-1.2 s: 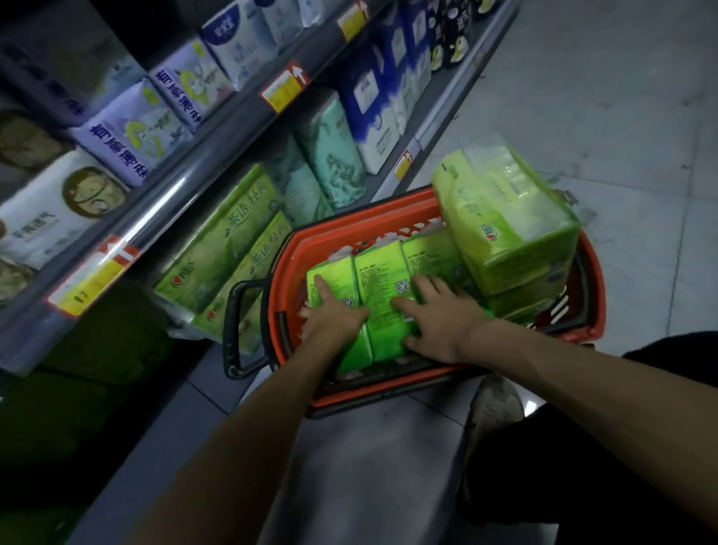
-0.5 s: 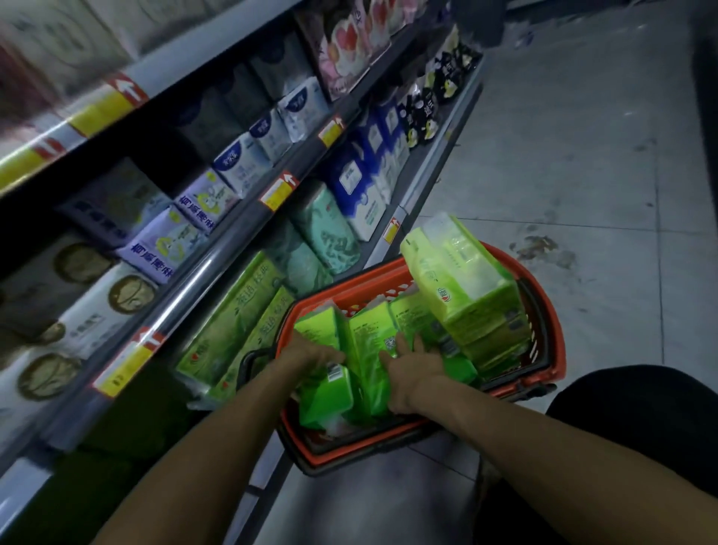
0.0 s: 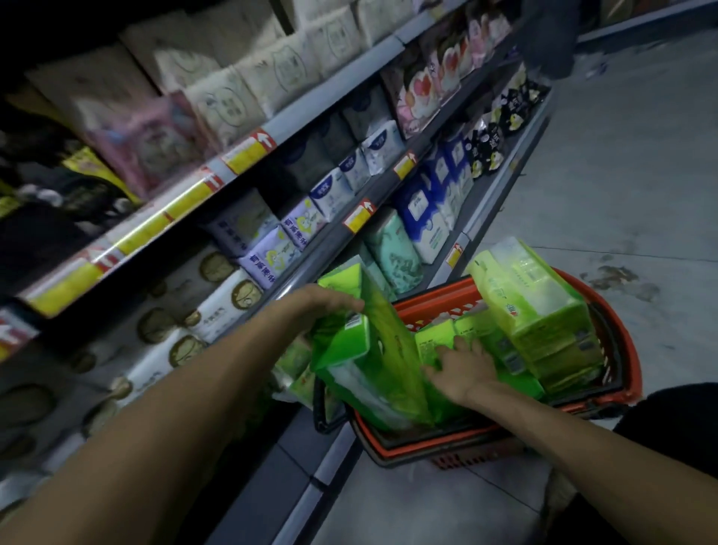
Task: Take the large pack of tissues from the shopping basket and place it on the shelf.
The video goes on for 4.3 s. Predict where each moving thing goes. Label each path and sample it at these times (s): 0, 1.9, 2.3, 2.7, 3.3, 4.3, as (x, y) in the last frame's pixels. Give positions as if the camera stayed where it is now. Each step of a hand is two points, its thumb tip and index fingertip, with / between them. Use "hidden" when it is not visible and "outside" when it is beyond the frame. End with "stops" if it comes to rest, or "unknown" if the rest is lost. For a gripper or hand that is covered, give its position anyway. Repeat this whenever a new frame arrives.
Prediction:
bright green six-pack of tissues: (368, 351) (256, 417) (273, 410) (287, 413) (266, 442) (221, 502)
left hand: (367, 308)/(339, 314) (167, 434)/(132, 371) (166, 395)/(212, 425) (227, 375)/(212, 404) (252, 374)/(221, 349) (236, 455)/(268, 350)
right hand: (419, 364)/(438, 349) (335, 379)/(338, 315) (344, 372)/(346, 317) (355, 404)/(367, 338) (363, 466)/(342, 417) (285, 494)/(297, 385)

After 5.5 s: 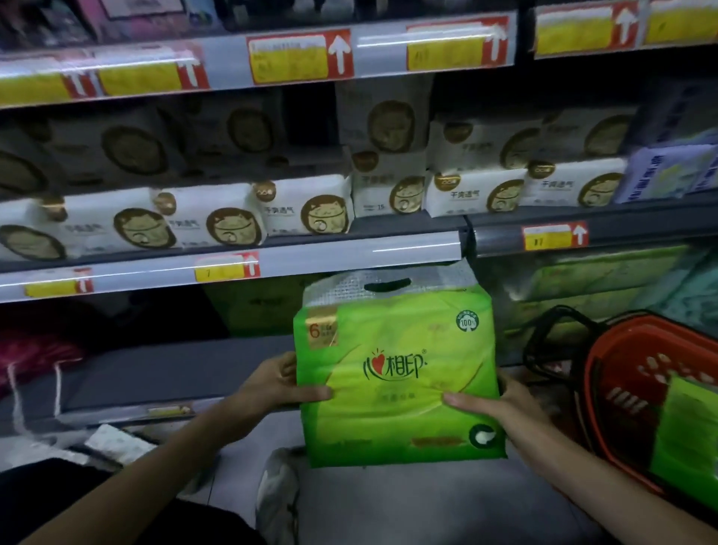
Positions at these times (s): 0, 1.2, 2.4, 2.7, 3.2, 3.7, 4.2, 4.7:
bright green six-pack of tissues: (397, 371) (389, 325) (389, 311) (389, 310) (388, 307) (386, 306) (380, 302) (379, 299)
left hand: (321, 399)/(325, 365) (341, 352)/(332, 336) (379, 368)/(361, 334) (365, 357)/(334, 323) (363, 344)/(343, 314) (369, 368)/(366, 328) (367, 350)/(359, 318) (358, 334)/(345, 296)
right hand: (447, 409)/(455, 372) (418, 347)/(430, 337) (404, 361)/(409, 329) (407, 349)/(417, 318) (412, 346)/(421, 317) (408, 364)/(411, 328) (398, 348)/(401, 317) (400, 330)/(401, 293)

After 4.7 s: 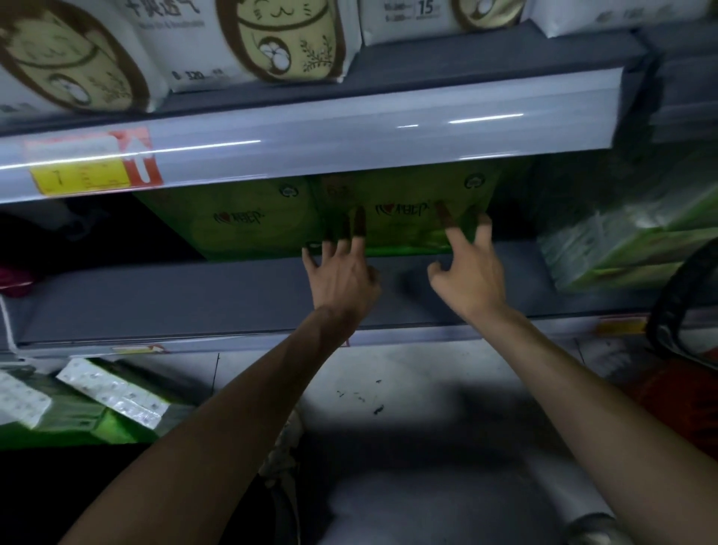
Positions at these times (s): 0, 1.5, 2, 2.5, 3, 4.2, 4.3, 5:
bright green six-pack of tissues: (404, 210) (354, 206) stops
light green tea-print tissue pack: hidden outside outside outside outside outside (680, 408) (535, 422)
left hand: (371, 266)/(353, 210) outside unknown
right hand: (434, 263)/(441, 207) outside outside outside outside outside outside (698, 467)/(636, 417)

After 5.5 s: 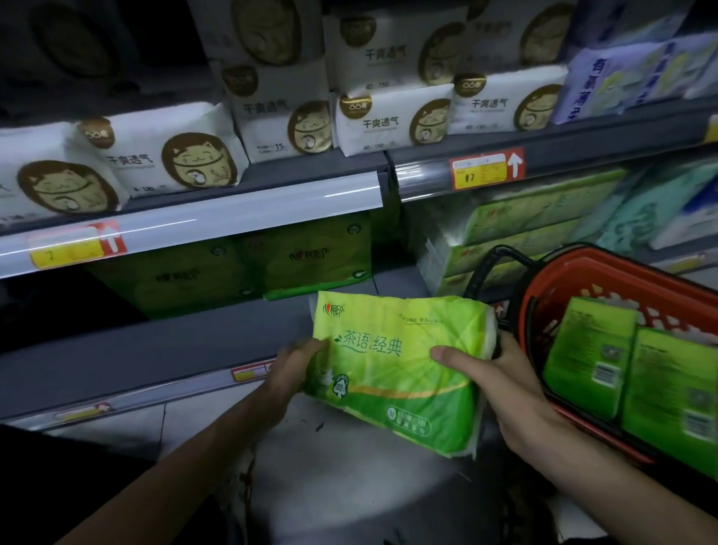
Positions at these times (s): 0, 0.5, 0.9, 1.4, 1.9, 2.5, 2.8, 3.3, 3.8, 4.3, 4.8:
bright green six-pack of tissues: (311, 256) (311, 256) (313, 256) (302, 259) (279, 263) stops
light green tea-print tissue pack: (398, 365) (440, 364) (449, 368) (452, 372) (445, 348) (441, 305) (441, 281) (418, 268) (423, 265) (424, 264) (415, 262)
left hand: (325, 340)/(330, 347) (343, 328)/(349, 301) (352, 292)/(375, 258) (334, 290)/(357, 267) (325, 302)/(339, 275) (389, 308)/(398, 345) (385, 283)/(404, 289) (386, 261)/(393, 282) (409, 271)/(393, 267) (398, 258)/(382, 260) (341, 313)/(315, 277)
right hand: (429, 355)/(452, 334) (444, 352)/(490, 324) (439, 356)/(491, 319) (439, 349)/(490, 319) (437, 332)/(482, 304) (413, 300)/(471, 270) (410, 297)/(475, 260) (405, 290)/(446, 278) (413, 275)/(421, 282) (410, 265)/(414, 278) (373, 287)/(390, 286)

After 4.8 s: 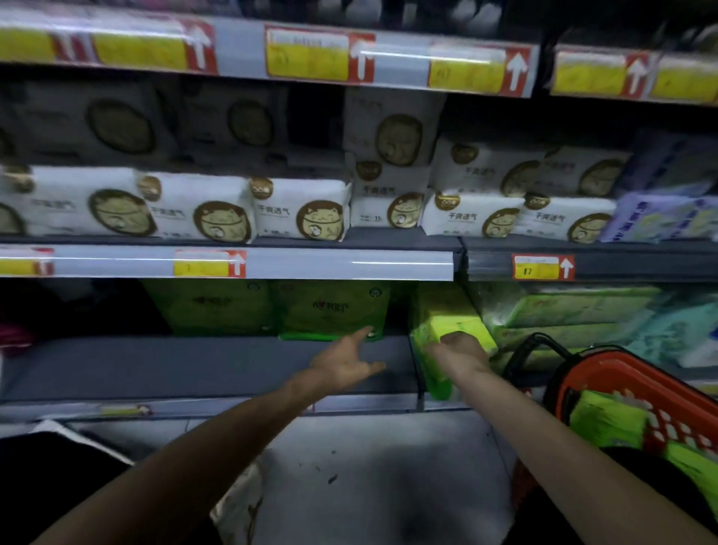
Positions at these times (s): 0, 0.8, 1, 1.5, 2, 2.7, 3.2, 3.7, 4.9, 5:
bright green six-pack of tissues: (332, 308) (332, 308) (332, 308) (332, 308) (332, 308) (332, 308) (367, 309) (370, 310) (363, 308) (363, 308)
left hand: (393, 364)/(369, 327) (278, 363)/(261, 318) (264, 379)/(245, 339) (210, 359)/(194, 347) (183, 335)/(172, 321) (239, 344)/(220, 329) (341, 334)/(334, 330) (344, 333)/(341, 317) (351, 372)/(342, 319) (349, 378)/(341, 325)
right hand: (426, 346)/(438, 349) (339, 369)/(356, 308) (321, 386)/(333, 323) (310, 403)/(307, 357) (321, 401)/(328, 357) (342, 392)/(341, 349) (368, 404)/(372, 377) (378, 381)/(380, 358) (384, 375)/(381, 325) (384, 385)/(387, 329)

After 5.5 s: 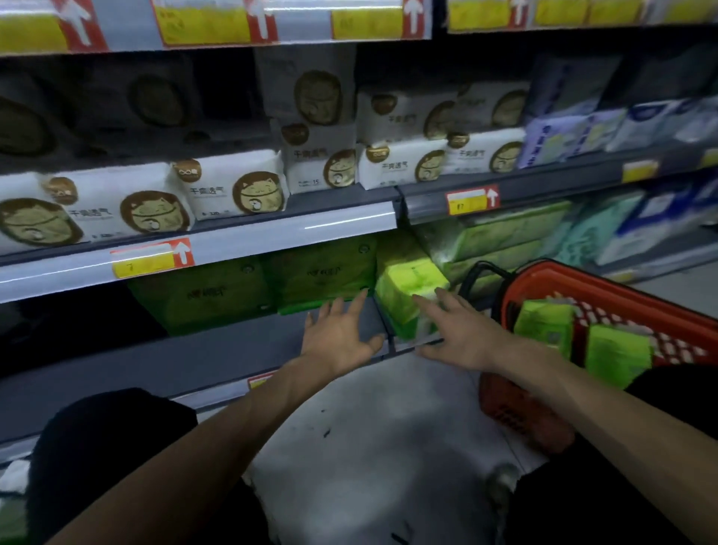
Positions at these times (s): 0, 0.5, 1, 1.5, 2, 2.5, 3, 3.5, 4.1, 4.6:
bright green six-pack of tissues: (544, 326) (544, 326) (544, 326) (548, 346) (574, 331) (593, 274) (513, 273) (395, 334) (326, 357) hidden
left hand: (383, 334)/(363, 287) (489, 348)/(483, 307) (590, 356)/(584, 316) (573, 364)/(519, 317) (610, 337)/(559, 312) (600, 247)/(577, 244) (492, 255)/(471, 239) (325, 357)/(317, 321) (228, 329)/(270, 331) unknown
right hand: (413, 348)/(414, 290) (546, 356)/(557, 318) (587, 384)/(605, 356) (589, 389)/(602, 371) (606, 400)/(605, 369) (621, 325)/(625, 324) (597, 287)/(561, 287) (462, 315)/(451, 296) (368, 349)/(372, 304) unknown

